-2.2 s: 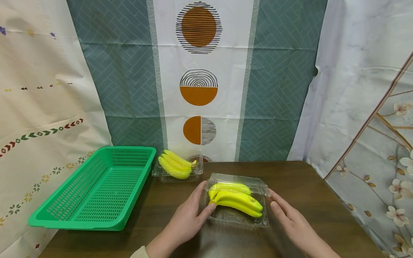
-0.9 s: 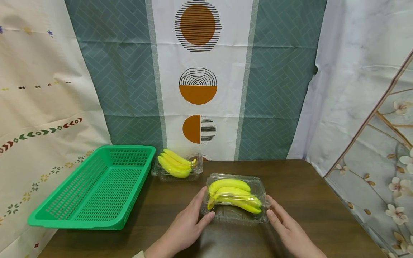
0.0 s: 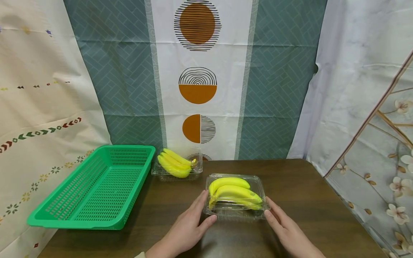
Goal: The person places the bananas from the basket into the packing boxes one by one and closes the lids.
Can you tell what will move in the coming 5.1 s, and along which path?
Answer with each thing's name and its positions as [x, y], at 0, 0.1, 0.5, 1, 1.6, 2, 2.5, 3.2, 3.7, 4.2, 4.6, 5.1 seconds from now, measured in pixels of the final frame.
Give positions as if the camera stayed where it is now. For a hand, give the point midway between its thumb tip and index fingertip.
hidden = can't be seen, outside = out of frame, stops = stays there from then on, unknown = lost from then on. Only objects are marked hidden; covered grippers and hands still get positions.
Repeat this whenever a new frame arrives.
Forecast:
clear plastic box of bananas: [235, 196] [235, 195] [234, 191] [234, 187] [233, 183] stops
right hand: [264, 204] [264, 203] [261, 199] [260, 193] [259, 187] [258, 187] [258, 188] [259, 187] [259, 187] [258, 188] [258, 189] [258, 194]

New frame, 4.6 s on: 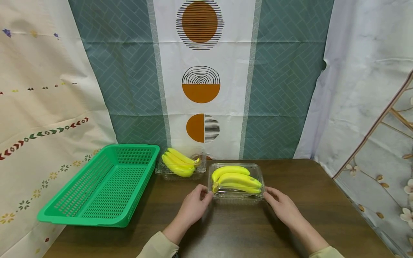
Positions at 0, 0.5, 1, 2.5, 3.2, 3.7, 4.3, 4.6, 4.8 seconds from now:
right hand: [262, 190] [262, 195] [261, 196] [265, 200] stops

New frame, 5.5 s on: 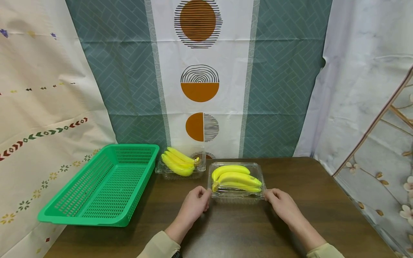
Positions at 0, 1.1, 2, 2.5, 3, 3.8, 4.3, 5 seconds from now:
left hand: [208, 195] [211, 187] [222, 191] [227, 195] [231, 201] [231, 202] [231, 201] [230, 196]
right hand: [263, 195] [263, 185] [248, 192] [242, 202] stops

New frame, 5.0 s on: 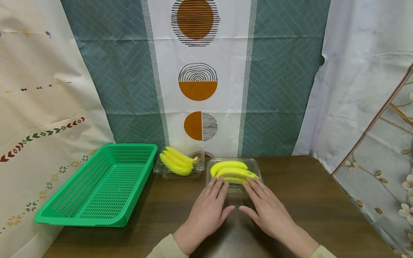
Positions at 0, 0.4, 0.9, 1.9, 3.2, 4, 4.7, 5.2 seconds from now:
clear plastic box of bananas: [234, 175] [233, 173] [233, 172] [233, 168] [230, 162] [230, 160] stops

